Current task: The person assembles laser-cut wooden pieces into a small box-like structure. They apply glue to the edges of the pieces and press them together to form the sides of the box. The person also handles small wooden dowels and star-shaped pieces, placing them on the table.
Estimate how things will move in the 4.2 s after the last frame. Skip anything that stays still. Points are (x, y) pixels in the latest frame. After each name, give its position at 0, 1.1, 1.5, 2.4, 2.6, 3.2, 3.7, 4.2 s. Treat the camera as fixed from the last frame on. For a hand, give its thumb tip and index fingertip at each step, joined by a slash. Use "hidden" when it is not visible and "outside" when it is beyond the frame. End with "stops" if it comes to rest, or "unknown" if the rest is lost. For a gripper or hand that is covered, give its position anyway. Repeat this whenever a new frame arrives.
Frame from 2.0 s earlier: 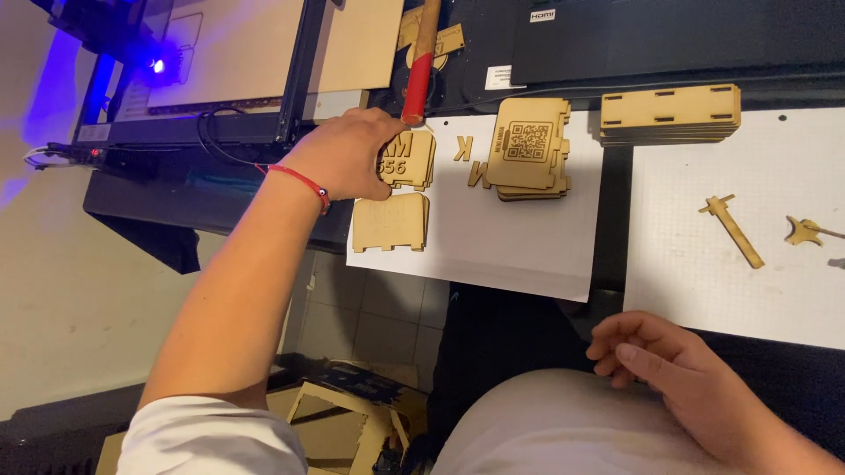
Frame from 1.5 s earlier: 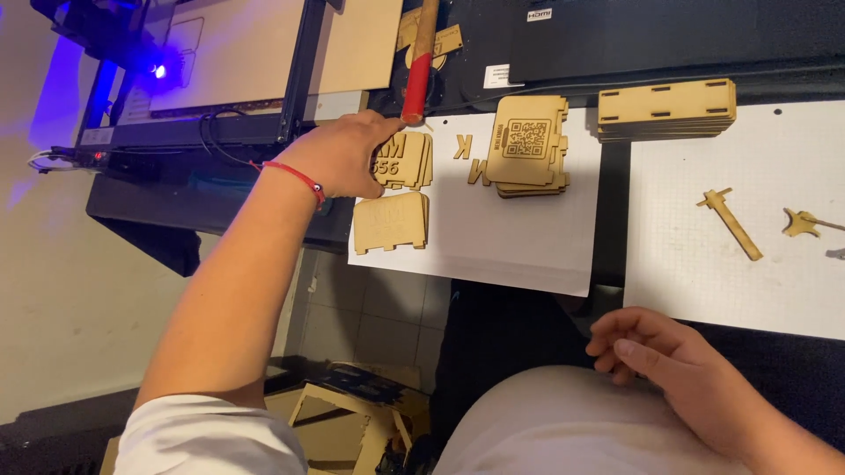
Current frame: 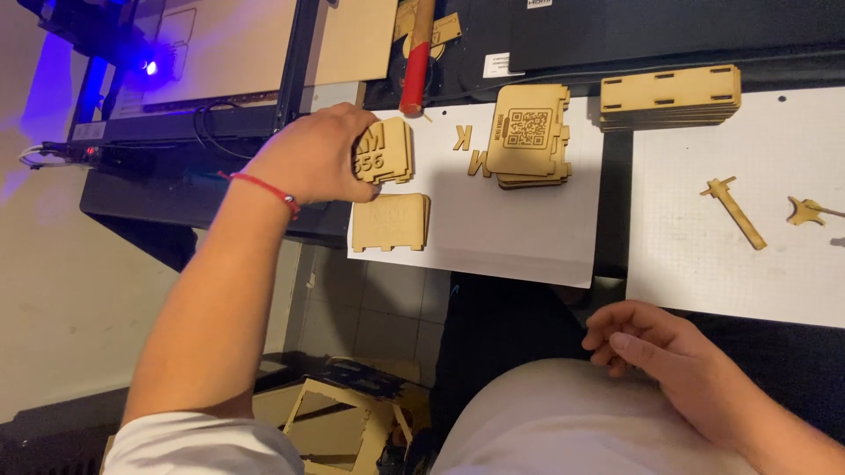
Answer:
wooden panel marked KM 656: (371, 150) (379, 225) (396, 204) (394, 193) stops
cross-shaped wooden strip: (737, 215) (737, 215) (737, 215) (737, 215) (737, 215) (737, 215) (710, 216) (706, 211)
star-shaped wooden piece: (804, 211) (804, 211) (804, 211) (804, 211) (804, 211) (804, 211) (761, 181) (766, 170)
thin dowel: (832, 212) (832, 212) (832, 212) (832, 212) (832, 212) (832, 212) (790, 209) (778, 209)
left hand: (370, 195)/(379, 141) (373, 265)/(399, 203) (391, 240)/(404, 183) (614, 237)/(660, 221) (784, 225)/(812, 203) (736, 175)/(781, 145) (676, 217)/(692, 200) (672, 219)/(684, 203)
right hand: (614, 338)/(589, 330) (505, 306)/(477, 251) (505, 303)/(481, 250) outside outside outside (833, 223)/(840, 226) (797, 219)/(786, 230)

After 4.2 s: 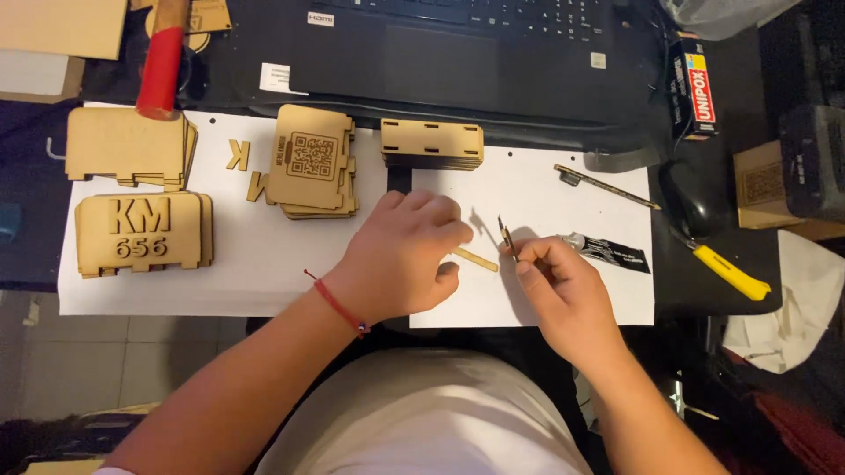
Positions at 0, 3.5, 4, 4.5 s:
cross-shaped wooden strip: (470, 256) outside (758, 200) (683, 280)
right hand: (524, 264)/(518, 272) outside (702, 230)/(713, 237) (652, 315)/(632, 327)

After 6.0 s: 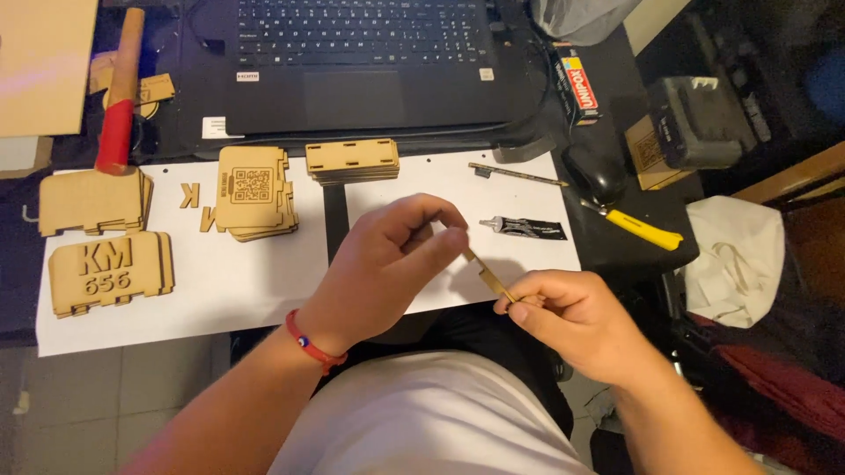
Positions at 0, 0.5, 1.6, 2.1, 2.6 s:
cross-shaped wooden strip: (487, 274) (494, 287) (518, 252) (530, 242) (530, 242)
thin dowel: hidden hidden (467, 255) (515, 279) (516, 258)
left hand: (458, 233)/(460, 254) (503, 327)/(486, 324) (459, 262)/(462, 254) (502, 276)/(516, 271) (458, 234)/(455, 235)
right hand: (513, 309)/(500, 312) (503, 315)/(502, 294) (548, 265)/(541, 249) (522, 285)/(518, 277) (531, 266)/(532, 259)

